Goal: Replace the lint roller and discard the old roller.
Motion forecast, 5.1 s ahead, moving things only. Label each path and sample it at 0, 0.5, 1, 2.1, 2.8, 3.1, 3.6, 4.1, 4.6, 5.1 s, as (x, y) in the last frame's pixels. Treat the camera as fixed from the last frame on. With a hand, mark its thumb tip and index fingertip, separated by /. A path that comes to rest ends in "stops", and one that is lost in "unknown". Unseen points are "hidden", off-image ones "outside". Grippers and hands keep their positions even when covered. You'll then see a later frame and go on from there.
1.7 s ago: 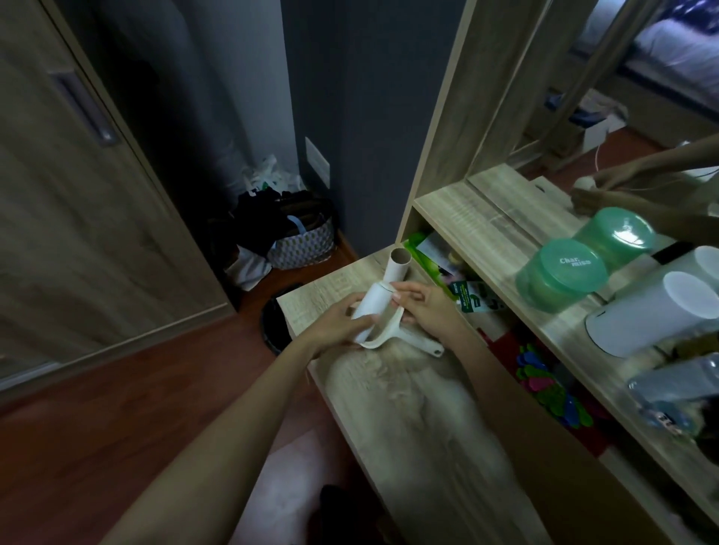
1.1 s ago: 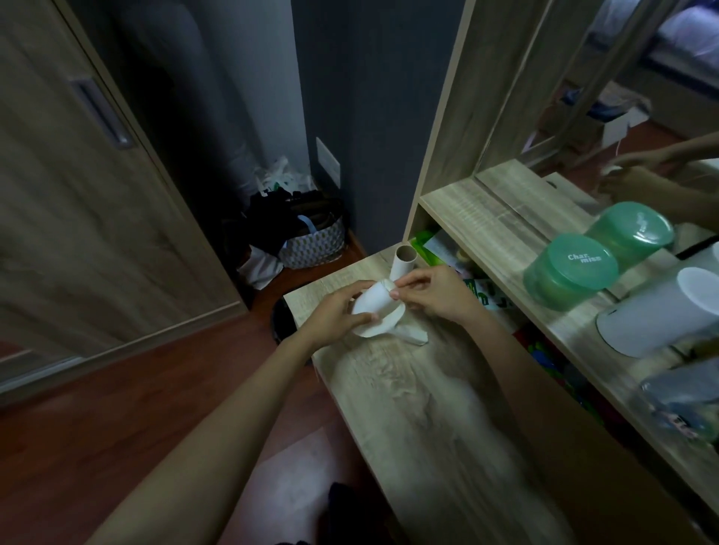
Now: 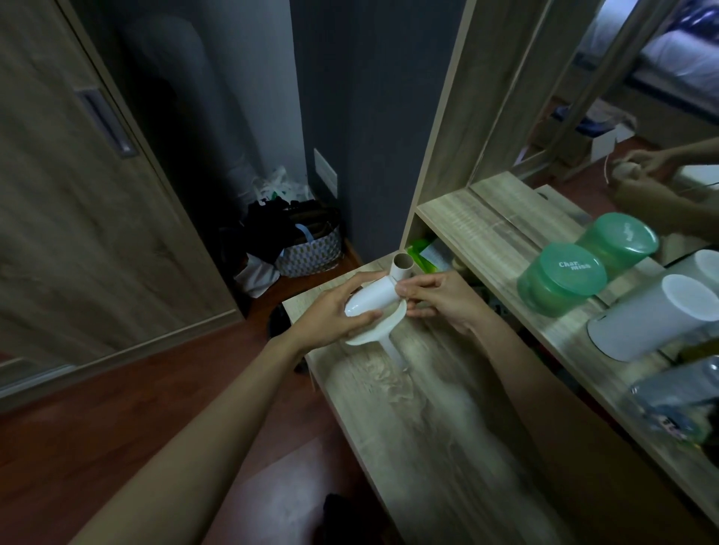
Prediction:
white lint roller handle: (384, 337) (389, 344) (395, 351) (391, 360) (407, 362) (431, 362) (433, 364) (417, 368) stops
white lint roll (old): (373, 298) (378, 302) (380, 305) (373, 312) (365, 318) (362, 325) (330, 323) (315, 319) (335, 311) (352, 301)
white round end cap: hidden hidden hidden hidden (368, 293) (368, 301) (374, 311) stops
left hand: (381, 310)/(384, 273) (385, 316)/(393, 275) (390, 317)/(395, 276) (379, 321)/(379, 292) (364, 308)/(363, 305) (367, 318)/(359, 307) (329, 321)/(327, 305) (315, 318)/(313, 320) (333, 312)/(322, 301) (332, 308)/(326, 291)
right hand: (397, 291)/(394, 288) (402, 294)/(402, 297) (403, 296)/(401, 302) (390, 314)/(396, 308) (403, 322)/(399, 313) (422, 327)/(416, 323) (415, 305)/(418, 303) (375, 333)/(372, 310) (350, 298)/(346, 297) (369, 294)/(365, 289)

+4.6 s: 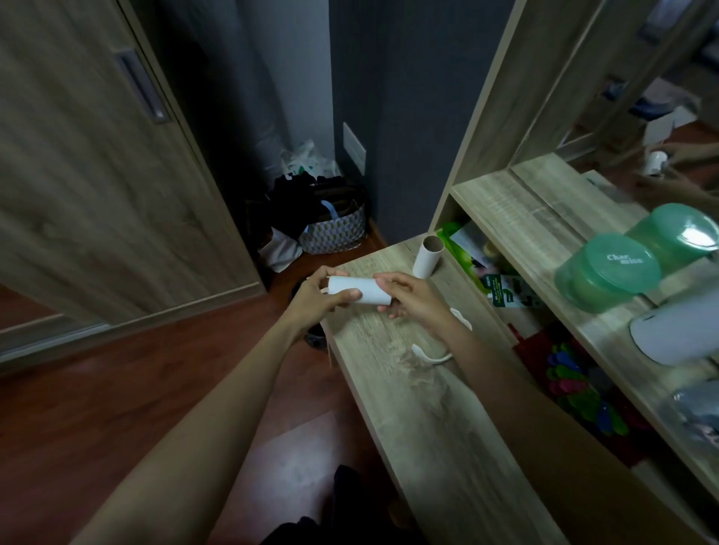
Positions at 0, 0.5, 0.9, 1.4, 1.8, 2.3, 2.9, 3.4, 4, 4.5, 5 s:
white lint roll (old): (361, 291) (379, 282) (382, 284) (386, 287) (391, 280) (395, 281) (421, 288) (415, 289) (275, 268) (301, 297) (320, 307)
white round end cap: hidden hidden hidden (357, 283) (363, 277) (367, 276) (368, 304) (370, 309) stops
left hand: (359, 292)/(348, 280) (358, 288)/(353, 270) (362, 290)/(357, 278) (371, 290)/(363, 274) (381, 286)/(371, 265) (383, 286)/(378, 257) (367, 304)/(364, 295) (372, 285)/(372, 260) (266, 265)/(254, 262) (295, 288)/(290, 285) (290, 292)/(292, 287)
right hand: (377, 279)/(372, 278) (396, 276)/(393, 271) (399, 276)/(396, 271) (403, 280)/(397, 274) (407, 275)/(401, 266) (412, 275)/(407, 268) (439, 281)/(440, 273) (440, 280)/(433, 269) (340, 267)/(342, 253) (336, 257)/(340, 258) (337, 258)/(341, 260)

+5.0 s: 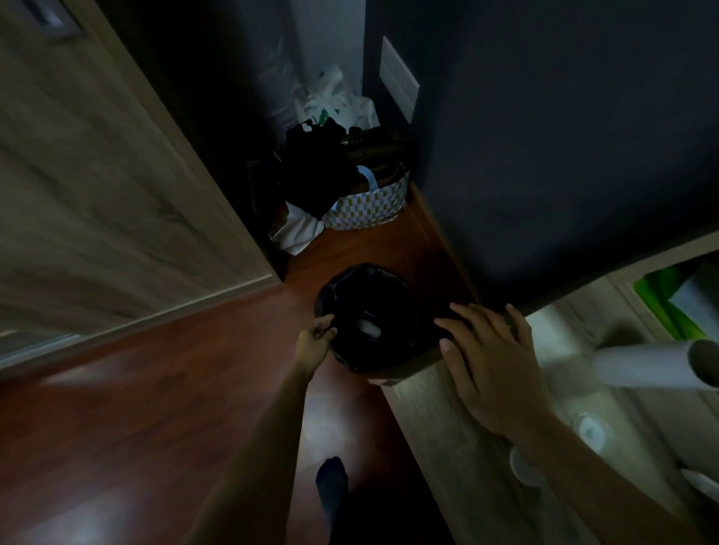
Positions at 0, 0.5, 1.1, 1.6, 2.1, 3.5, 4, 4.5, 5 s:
white lint roll (new): (657, 366) (657, 366) (658, 364) (687, 398) outside (531, 448) (510, 451) (583, 472) (606, 462)
white round end cap: (590, 433) (590, 433) (590, 433) (590, 433) (590, 433) (588, 430) (606, 440) (666, 443) (685, 461)
white round end cap: (528, 465) (528, 465) (529, 463) (571, 454) outside hidden hidden hidden hidden
left hand: (330, 334)/(332, 320) (324, 378)/(339, 360) (542, 494)/(525, 416) (592, 482)/(576, 427) outside (534, 512)/(518, 457) (510, 508)/(496, 460) (585, 531)/(578, 490) (634, 542)/(615, 489)
right hand: (447, 340)/(439, 325) (455, 345)/(440, 339) (670, 398)/(681, 333) outside outside (597, 468)/(610, 430) (607, 459)/(630, 461) (687, 481)/(665, 446) (718, 475)/(681, 447)

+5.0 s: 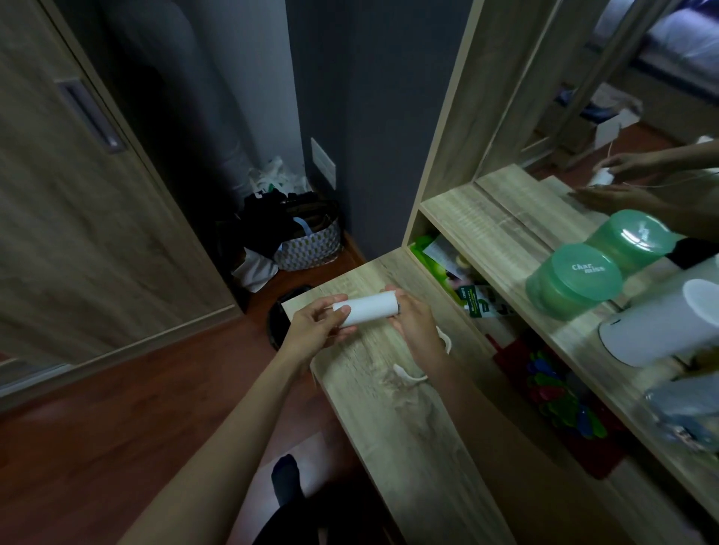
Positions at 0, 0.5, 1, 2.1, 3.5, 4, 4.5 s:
white lint roller handle: (421, 379) (421, 379) (421, 379) (421, 379) (427, 326) (418, 325) (415, 322)
white lint roll (new): (366, 308) (371, 306) (371, 303) (383, 325) (375, 302) (376, 304) (373, 309)
left hand: (347, 310)/(348, 299) (352, 307)/(351, 296) (353, 305)/(352, 295) (385, 349)/(386, 284) (381, 314)/(366, 282) (381, 318)/(365, 281) (388, 317)/(363, 282)
right hand: (397, 296)/(383, 287) (405, 300)/(395, 287) (404, 296)/(401, 279) (393, 304)/(401, 302) (424, 286)/(421, 294) (418, 282)/(418, 291) (412, 284)/(414, 295)

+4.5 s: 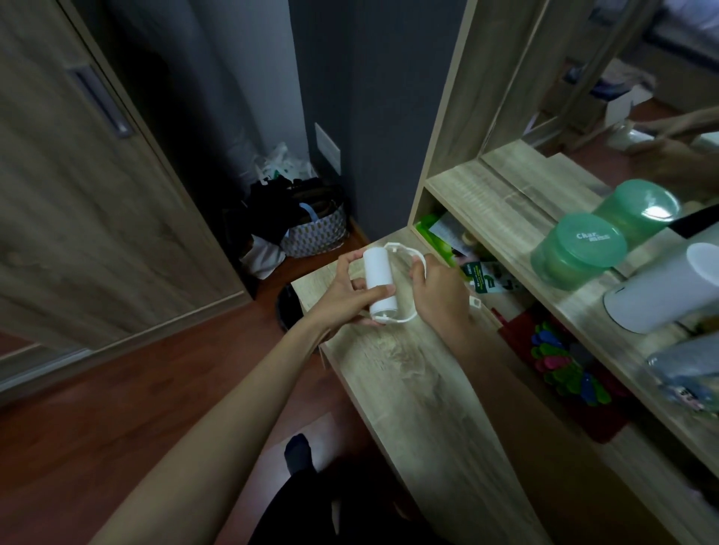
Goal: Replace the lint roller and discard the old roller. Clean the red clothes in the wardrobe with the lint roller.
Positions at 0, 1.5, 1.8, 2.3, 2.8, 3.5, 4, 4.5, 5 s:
white lint roller handle: (420, 283) (390, 287) (386, 275) (314, 253) (236, 214) outside outside outside outside
white lint roll (new): (380, 281) (373, 292) (367, 272) (352, 234) (330, 219) (133, 100) (132, 61) (95, 51) outside
wooden sliding wardrobe door: (92, 191) (92, 191) (92, 191) (92, 191) (92, 191) (92, 191) outside outside outside
left hand: (394, 288)/(369, 256) (375, 309)/(370, 264) (367, 286)/(367, 245) (343, 247)/(343, 224) (265, 207)/(282, 209) (20, 100)/outside (98, 95)/(16, 41) (69, 104)/outside outside
right hand: (418, 256)/(420, 268) (405, 273)/(398, 293) (402, 260)/(389, 280) (370, 268)/(353, 288) (347, 252)/(327, 270) (156, 135)/(133, 149) (154, 97)/(128, 105) (112, 80)/(103, 102) outside/(6, 112)

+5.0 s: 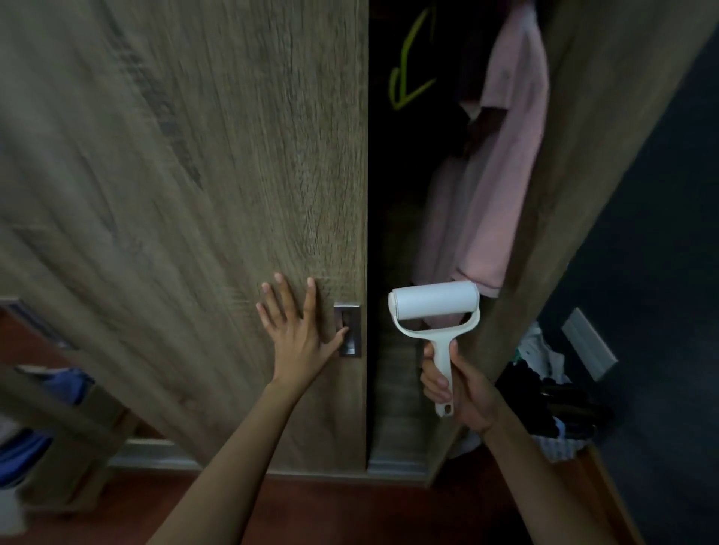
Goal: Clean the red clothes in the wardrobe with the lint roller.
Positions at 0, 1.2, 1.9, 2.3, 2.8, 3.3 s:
white lint roller handle: (440, 340) (278, 295) (263, 290) (266, 273) (157, 262) (46, 239)
white lint roll (new): (435, 300) (269, 258) (252, 254) (252, 237) (136, 224) outside
wooden sliding wardrobe door: (219, 264) outside outside outside stops
red polo shirt: hidden (181, 185) (181, 185) (183, 190) (100, 201) (89, 222)
left hand: (346, 327)/(304, 274) (175, 311)/(89, 268) (137, 311)/(62, 271) (157, 280)/(148, 257) outside outside
right hand: (443, 342)/(419, 357) (278, 295)/(261, 312) (264, 292)/(237, 306) (270, 276)/(243, 287) (158, 268)/(132, 283) (43, 231)/(14, 260)

